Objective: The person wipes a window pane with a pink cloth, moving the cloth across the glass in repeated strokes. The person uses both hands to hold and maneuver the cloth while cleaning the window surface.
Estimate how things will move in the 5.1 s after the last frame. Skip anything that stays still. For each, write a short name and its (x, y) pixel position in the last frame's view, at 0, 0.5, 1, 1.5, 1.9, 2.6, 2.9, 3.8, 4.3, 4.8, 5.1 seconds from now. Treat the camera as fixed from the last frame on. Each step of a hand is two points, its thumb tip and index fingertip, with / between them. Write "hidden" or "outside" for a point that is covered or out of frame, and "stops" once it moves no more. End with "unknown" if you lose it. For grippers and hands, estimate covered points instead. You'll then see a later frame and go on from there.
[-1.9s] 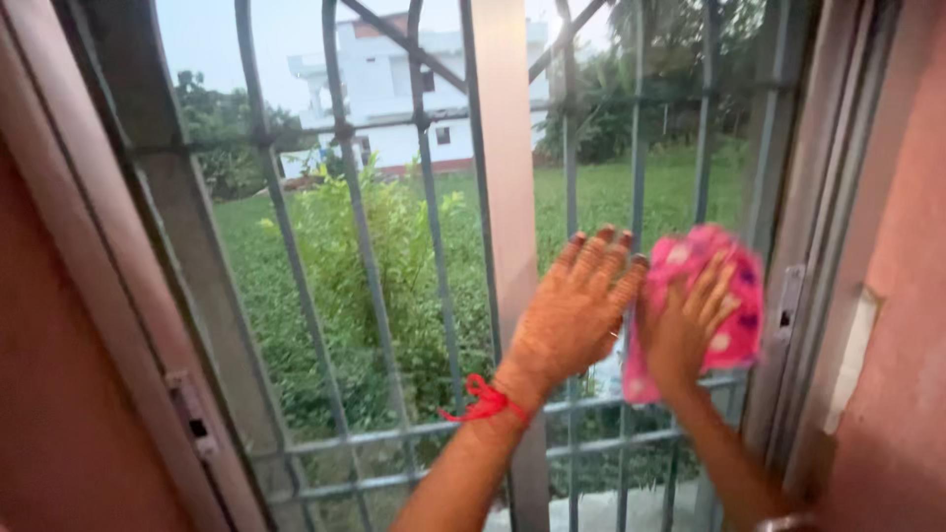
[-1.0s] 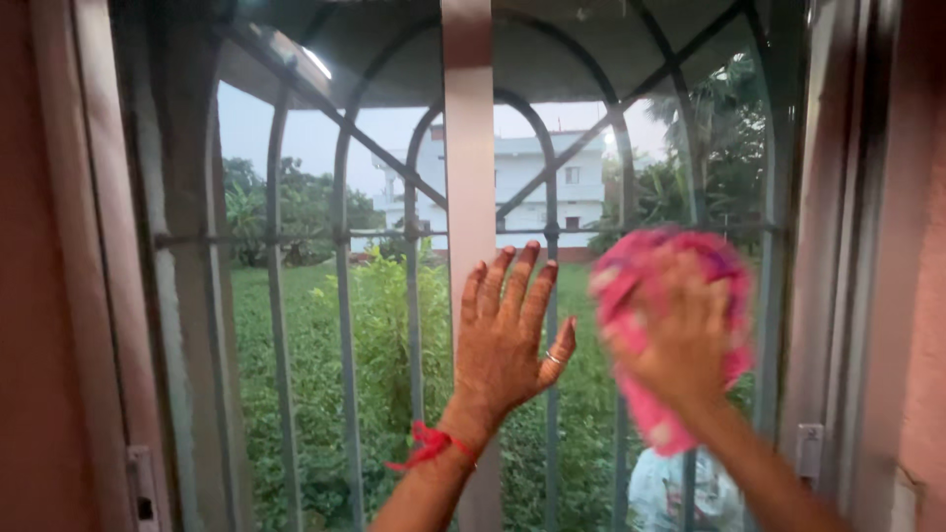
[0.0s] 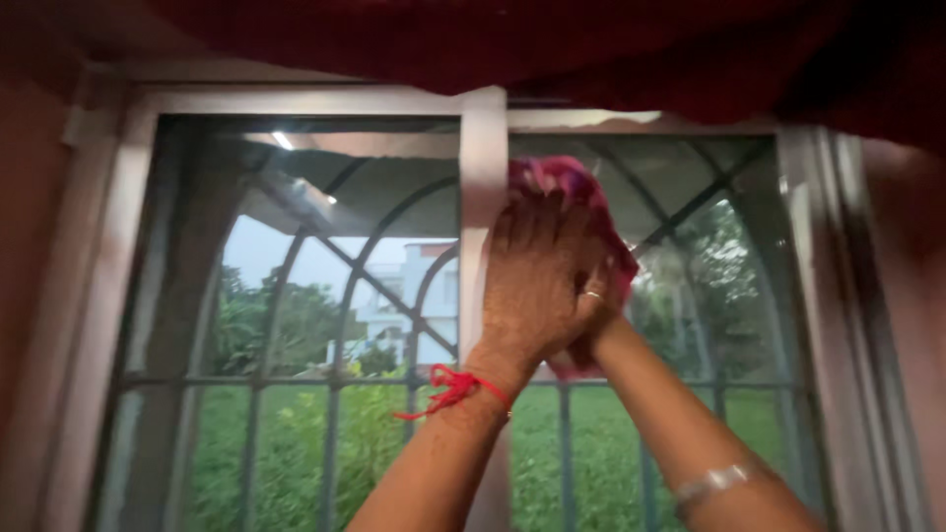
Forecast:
pink polka-dot cloth: (576, 236) (692, 210) (779, 386) (620, 348) (623, 380) outside (740, 477) outside outside outside outside
left hand: (602, 281)/(580, 220) (599, 281)/(566, 219) (592, 303)/(565, 233) (572, 392)/(534, 308) (561, 422)/(515, 343) outside/(576, 508) outside/(563, 521) outside outside outside outside
right hand: (533, 249)/(533, 193) (653, 189)/(681, 139) (722, 362)/(758, 310) (566, 351)/(598, 300) (556, 369)/(575, 304) outside (673, 469)/(716, 428) outside outside outside outside

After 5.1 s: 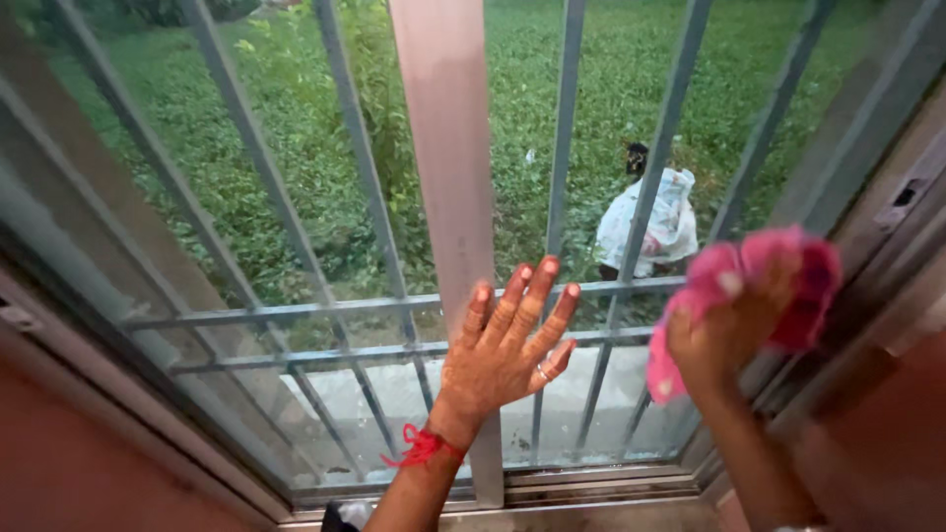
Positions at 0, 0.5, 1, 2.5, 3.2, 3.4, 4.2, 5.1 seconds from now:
pink polka-dot cloth: (746, 303) (665, 435) (566, 418) (615, 348) (585, 370) (701, 272) outside hidden
left hand: (570, 341)/(575, 286) (557, 324)/(541, 280) (559, 386)/(541, 346) (567, 429)/(549, 378) (559, 443)/(568, 400) (559, 409)/(560, 347) (574, 204)/(593, 24) unknown
right hand: (634, 311)/(682, 267) (567, 342)/(602, 311) (520, 394)/(544, 365) (582, 337)/(620, 321) (549, 360)/(555, 323) (634, 257)/(690, 216) (510, 15)/outside unknown

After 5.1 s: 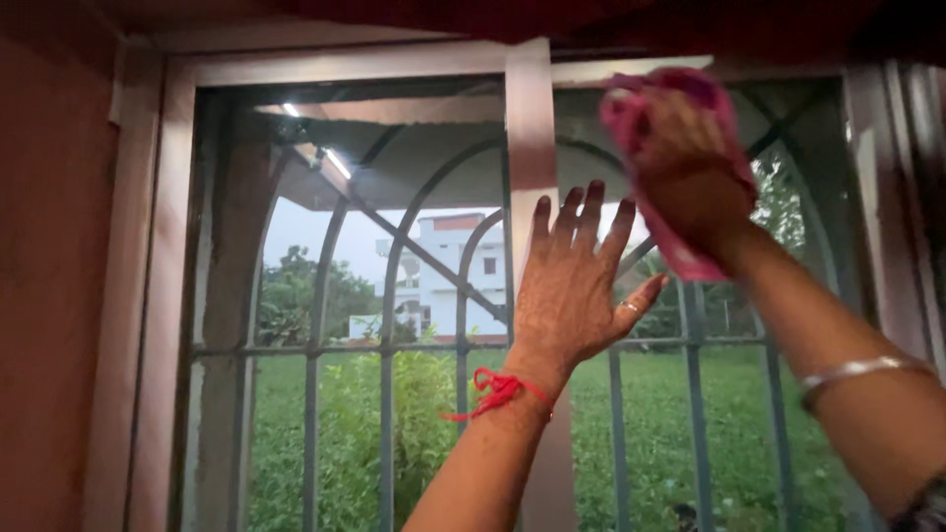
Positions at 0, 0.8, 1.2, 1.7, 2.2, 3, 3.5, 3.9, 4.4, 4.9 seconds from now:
pink polka-dot cloth: (677, 166) (793, 233) (838, 528) (807, 273) outside outside outside outside outside outside
left hand: (662, 281)/(621, 199) (778, 386)/(744, 308) (761, 365)/(727, 298) (759, 422)/(725, 351) (773, 514)/(746, 444) outside outside outside outside outside
right hand: (645, 169)/(645, 123) (764, 222)/(778, 168) (805, 484)/(853, 433) (783, 258)/(803, 205) outside outside outside outside outside outside

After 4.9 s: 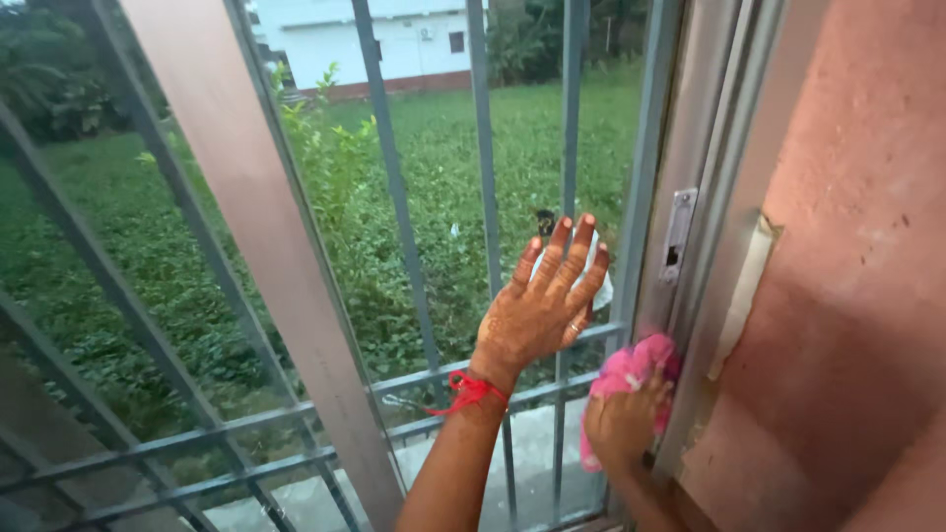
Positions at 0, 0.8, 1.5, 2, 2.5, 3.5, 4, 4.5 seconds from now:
pink polka-dot cloth: (630, 390) (666, 201) (623, 383) (639, 351) (626, 447) (618, 303) (583, 338) (509, 363)
left hand: (591, 297)/(600, 242) (589, 309)/(595, 263) (580, 371)/(595, 336) (600, 413)/(611, 380) (605, 426)/(618, 397) (544, 331)/(546, 273) (519, 296)/(511, 233) (516, 294)/(487, 226)
right hand: (612, 347)/(640, 321) (624, 212)/(657, 173) (591, 385)/(603, 371) (600, 389)/(625, 369) (607, 437)/(621, 426) (565, 301)/(582, 260) (549, 321)/(566, 280) (432, 333)/(449, 276)

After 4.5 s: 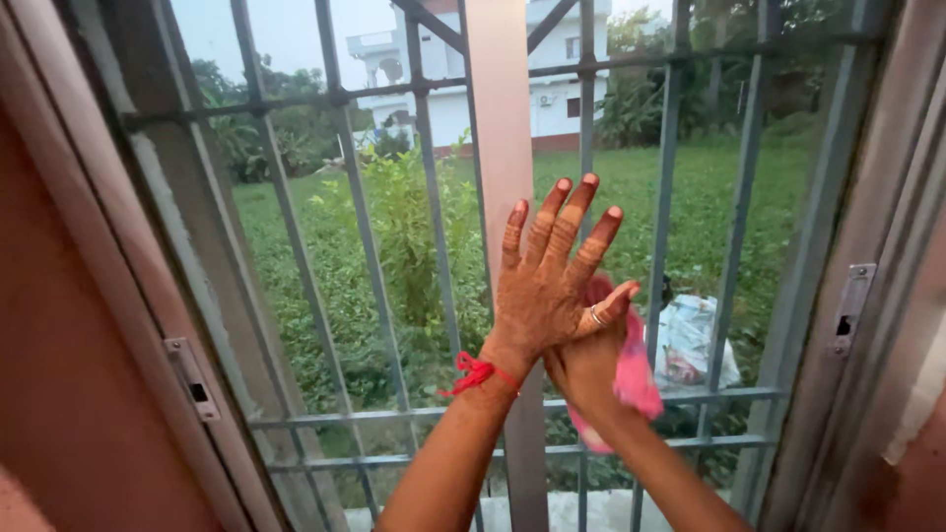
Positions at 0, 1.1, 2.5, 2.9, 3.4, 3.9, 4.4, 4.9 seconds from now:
pink polka-dot cloth: (613, 366) outside (830, 109) (797, 53) (727, 69) (638, 274) (655, 248) (675, 264)
left hand: (635, 282)/(614, 208) (662, 3)/outside (736, 54)/outside (658, 106)/outside (659, 145)/(622, 12) (656, 218)/(629, 98) (644, 242)/(612, 151) (634, 263)/(609, 177)
right hand: (537, 325)/(563, 269) outside (763, 73)/(791, 43) (743, 5)/outside (631, 40)/outside (577, 258)/(572, 208) (600, 230)/(623, 172) (619, 245)/(644, 188)

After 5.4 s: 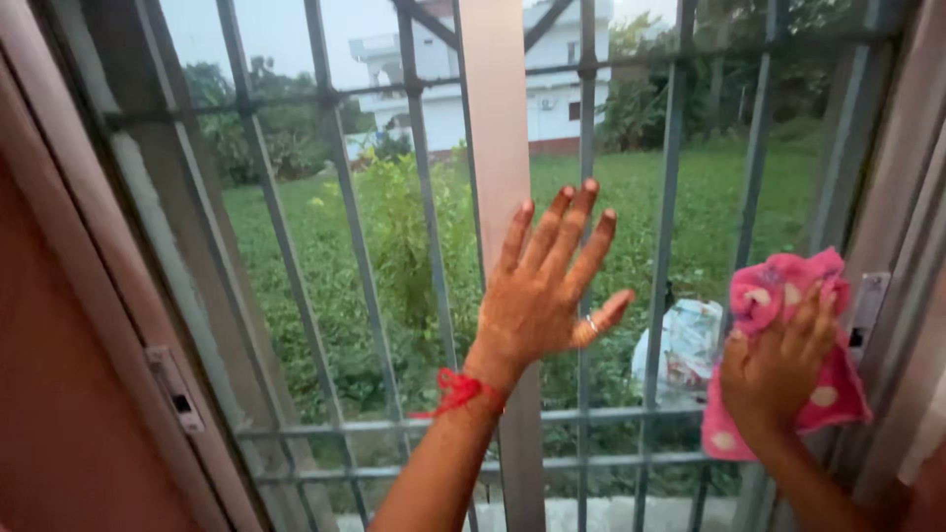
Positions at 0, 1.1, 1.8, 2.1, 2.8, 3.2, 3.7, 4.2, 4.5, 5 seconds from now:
pink polka-dot cloth: (783, 355) (605, 466) (655, 453) (774, 405) (685, 408) (636, 437) (697, 502) (681, 492) (714, 429) (715, 439)
left hand: (627, 287)/(607, 207) (624, 419)/(613, 339) (612, 398)/(603, 334) (615, 401)/(607, 339) (621, 405)/(605, 331) (627, 470)/(585, 397) (637, 428)/(627, 437) (604, 390)/(604, 400) (588, 408)/(609, 396) (566, 366)/(586, 370)
right hand: (738, 311)/(784, 270) (538, 437)/(548, 403) (608, 415)/(626, 379) (716, 384)/(772, 354) (648, 398)/(685, 379) (689, 390)/(651, 372) (743, 399)/(684, 398) (779, 488)/(744, 407) (815, 440)/(830, 385) (860, 422)/(848, 408)

